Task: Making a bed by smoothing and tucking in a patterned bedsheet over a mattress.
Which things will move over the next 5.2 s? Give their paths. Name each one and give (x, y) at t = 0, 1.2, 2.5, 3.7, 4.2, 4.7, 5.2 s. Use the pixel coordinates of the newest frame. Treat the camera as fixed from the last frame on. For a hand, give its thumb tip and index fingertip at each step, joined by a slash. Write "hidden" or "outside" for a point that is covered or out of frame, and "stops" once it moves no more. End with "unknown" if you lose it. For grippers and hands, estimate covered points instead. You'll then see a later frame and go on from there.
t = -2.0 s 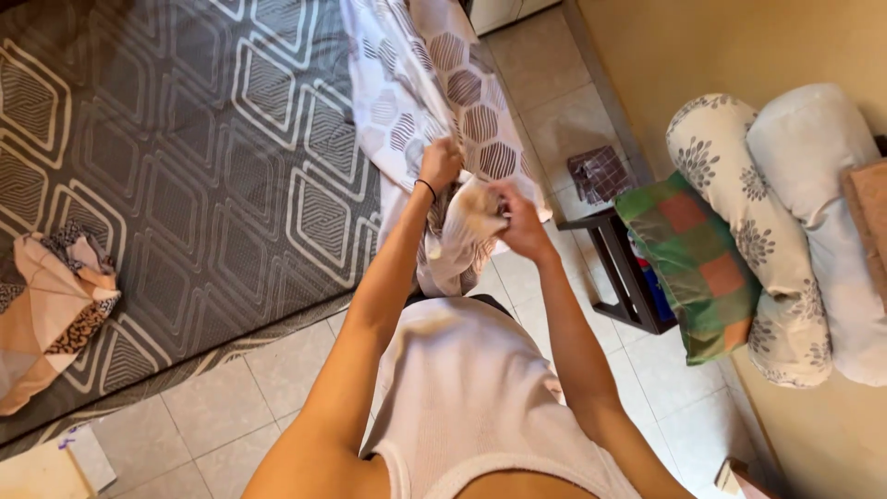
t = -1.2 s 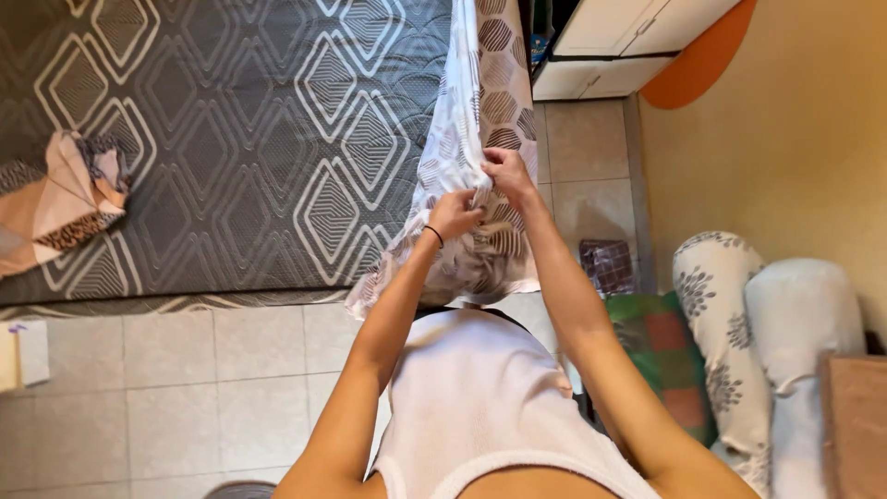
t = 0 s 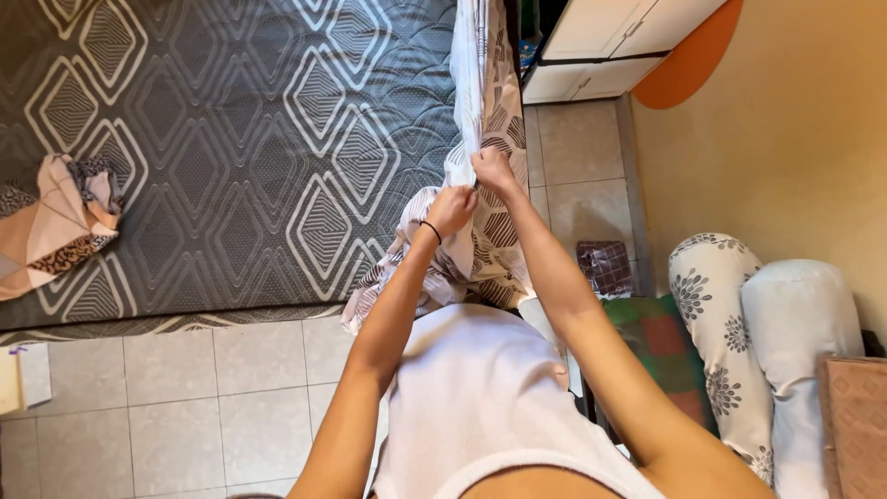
white hexagon-patterned bedsheet: (464, 208) (475, 219) (460, 249) (492, 300) (504, 260) (476, 240) (459, 195)
left hand: (477, 193)/(470, 200) (466, 229)/(456, 223) (454, 242)/(461, 238) (502, 249)/(504, 264) (492, 241)/(504, 223) (470, 216)/(484, 197) (390, 129)/(367, 106)
right hand: (471, 154)/(477, 165) (465, 218)/(463, 232) (458, 256)/(451, 262) (509, 282)/(499, 273) (528, 295)/(552, 259) (491, 230)/(508, 191) (509, 162)/(509, 145)

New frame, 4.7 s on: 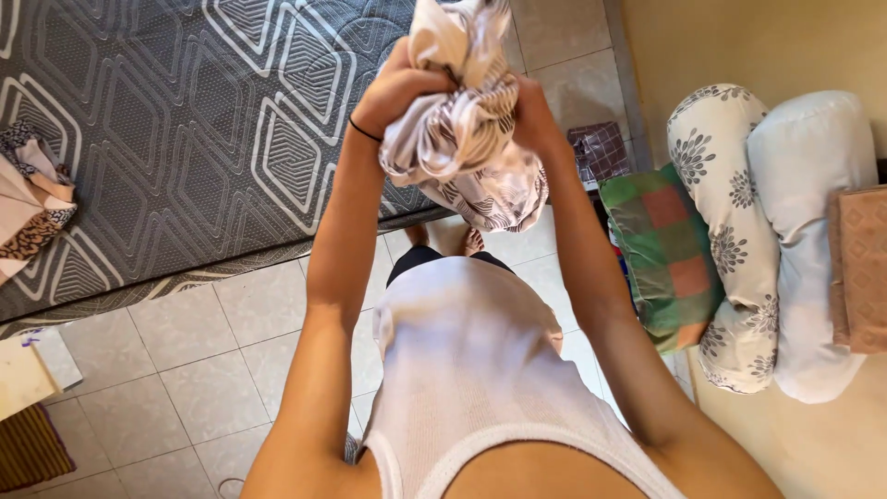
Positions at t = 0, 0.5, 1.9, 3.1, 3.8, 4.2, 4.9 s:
white hexagon-patterned bedsheet: (464, 118) (435, 60) (445, 50) (399, 47) (377, 56) (359, 77) (332, 104)
left hand: (453, 85)/(465, 60) outside (395, 38)/outside (338, 13)/outside (342, 79)/(301, 15) (368, 101)/outside (287, 58)/(279, 57)
right hand: (478, 106)/(491, 51) (488, 2)/outside (536, 32)/(532, 5) (473, 64)/(485, 40) (464, 11)/outside outside (389, 163)/(376, 81)

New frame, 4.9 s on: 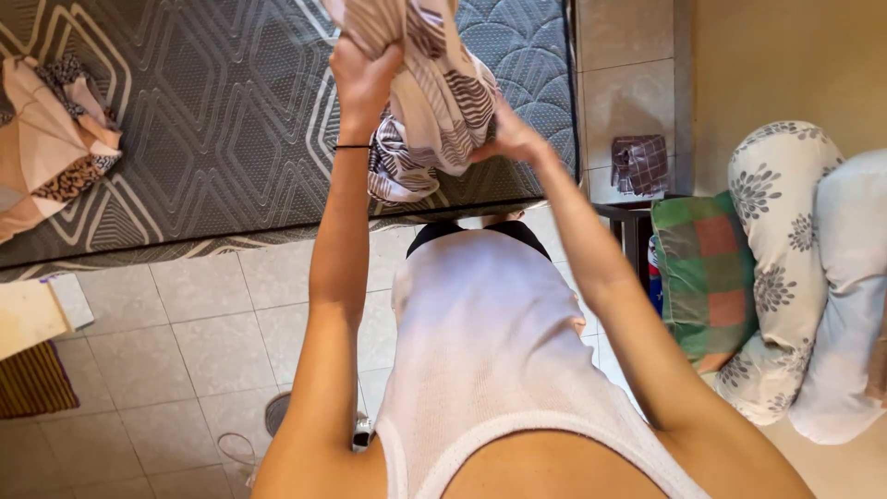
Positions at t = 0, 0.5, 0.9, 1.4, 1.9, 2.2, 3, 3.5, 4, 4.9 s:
white hexagon-patterned bedsheet: (427, 94) (408, 126) (425, 129) (427, 136) (454, 129) (499, 121) (624, 149) (622, 152) (627, 132) (631, 138)
left hand: (399, 43)/(388, 40) (355, 133)/(340, 132) (386, 161)/(344, 152) (385, 164)/(376, 155) (423, 144)/(418, 131) (476, 122)/(479, 113) (668, 125)/(663, 125) (676, 113)/(677, 120) (685, 90)/(679, 93) (679, 83)/(676, 76)
right hand: (466, 160)/(470, 74) (446, 111)/(456, 107) (446, 107)/(471, 92) (443, 131)/(468, 101) (487, 129)/(481, 124) (541, 130)/(536, 123) (711, 167)/(700, 162) (712, 167)/(700, 163) (686, 139)/(687, 136) (672, 128)/(686, 133)

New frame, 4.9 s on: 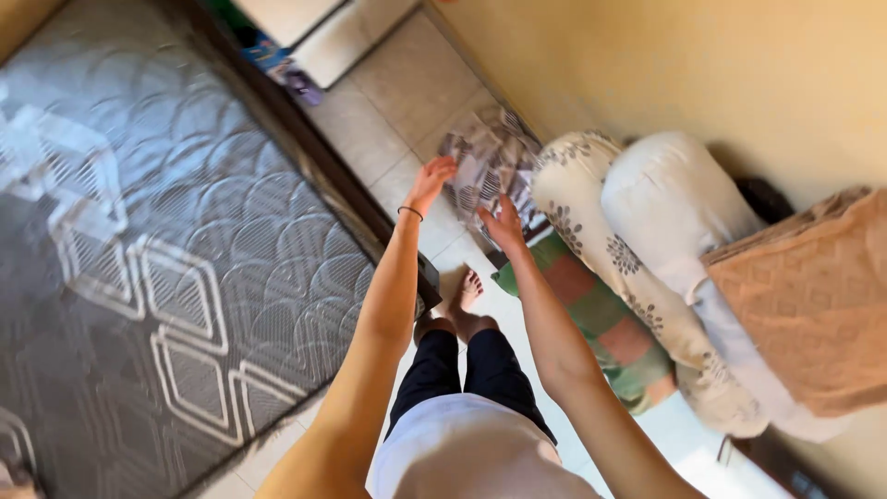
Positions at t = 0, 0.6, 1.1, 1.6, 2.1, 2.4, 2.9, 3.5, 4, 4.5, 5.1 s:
beige and black patchwork bedsheet: (14, 480) (14, 480) (14, 480) (14, 480) (14, 480) (14, 480) (33, 487) outside outside outside outside
left hand: (453, 170)/(453, 158) (267, 349)/(267, 332) outside outside outside outside outside outside outside outside outside
right hand: (478, 207)/(503, 192) (350, 287)/(357, 262) (241, 464)/(240, 442) outside/(141, 498) outside outside outside outside outside outside/(44, 494) outside

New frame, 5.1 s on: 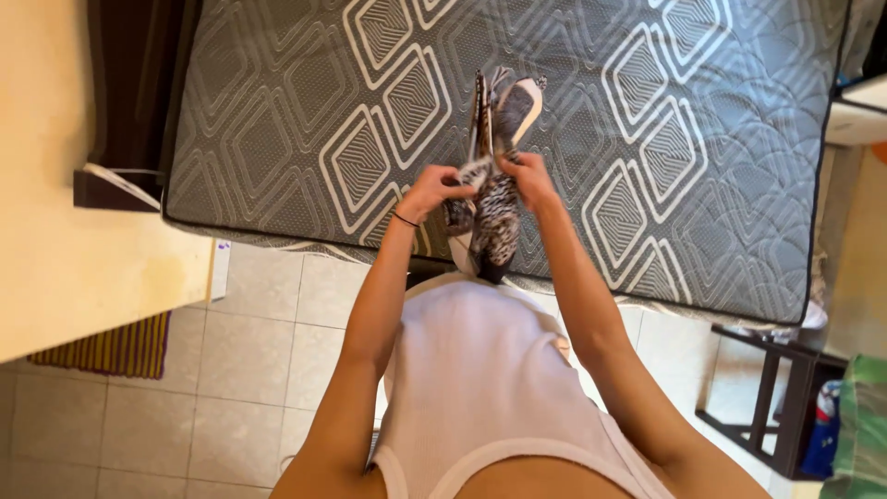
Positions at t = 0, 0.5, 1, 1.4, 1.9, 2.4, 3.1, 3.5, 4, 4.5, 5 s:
beige and black patchwork bedsheet: (491, 180) (490, 140) (480, 170) (480, 169) (487, 178) (495, 177) (497, 177) (498, 195) (497, 189) (500, 189) (535, 179)
left hand: (472, 193)/(469, 186) (394, 141)/(392, 134) (471, 191)/(479, 149) (454, 132)/(451, 133) (420, 140)/(416, 137) (492, 178)/(495, 178) (476, 192)/(482, 178) (461, 197)/(470, 188) (420, 174)/(416, 171) (437, 187)/(429, 179) (402, 226)/(407, 215)
right hand: (500, 161)/(494, 164) (559, 141)/(557, 136) (515, 152)/(514, 145) (520, 167)/(522, 156) (557, 193)/(579, 178) (499, 201)/(491, 188) (543, 189)/(519, 182) (544, 189)/(541, 172) (564, 255)/(562, 244) (500, 211)/(513, 192) (638, 129)/(642, 112)

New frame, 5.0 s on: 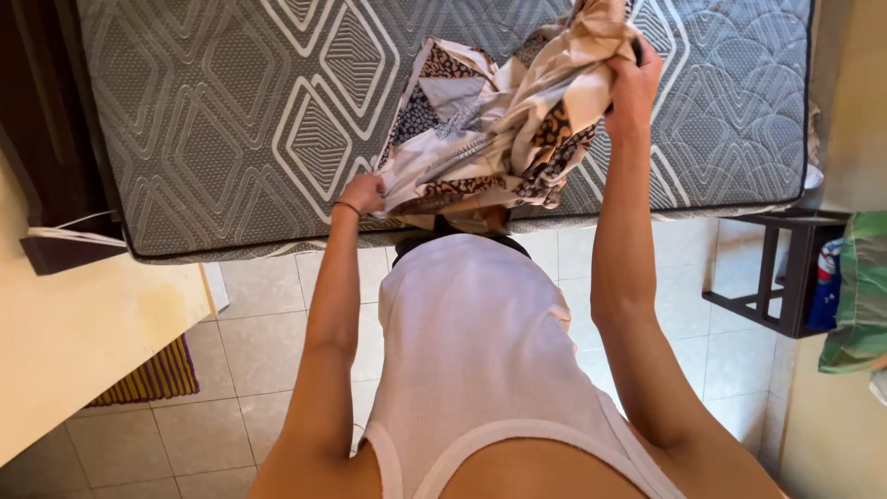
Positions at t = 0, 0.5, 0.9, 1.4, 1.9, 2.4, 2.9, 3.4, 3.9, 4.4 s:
beige and black patchwork bedsheet: (506, 128) (493, 136) (479, 117) (481, 125) (454, 135) (467, 118) (475, 117) (510, 116) (474, 136) (446, 116)
left hand: (380, 209)/(381, 195) (511, 77)/(515, 81) outside (246, 7)/(241, 32) (402, 58)/(387, 64) (235, 56)/(231, 71) (499, 129)/(482, 70) (408, 146)/(407, 144) (448, 91)/(434, 95) (462, 26)/(443, 35)
right hand: (609, 53)/(611, 31) (510, 118)/(510, 87) (579, 114)/(585, 104) (728, 72)/(729, 74) (470, 122)/(470, 107) (678, 31)/(663, 41) (540, 38)/(539, 64) (733, 0)/(717, 33) (494, 155)/(518, 91) (525, 105)/(530, 84)

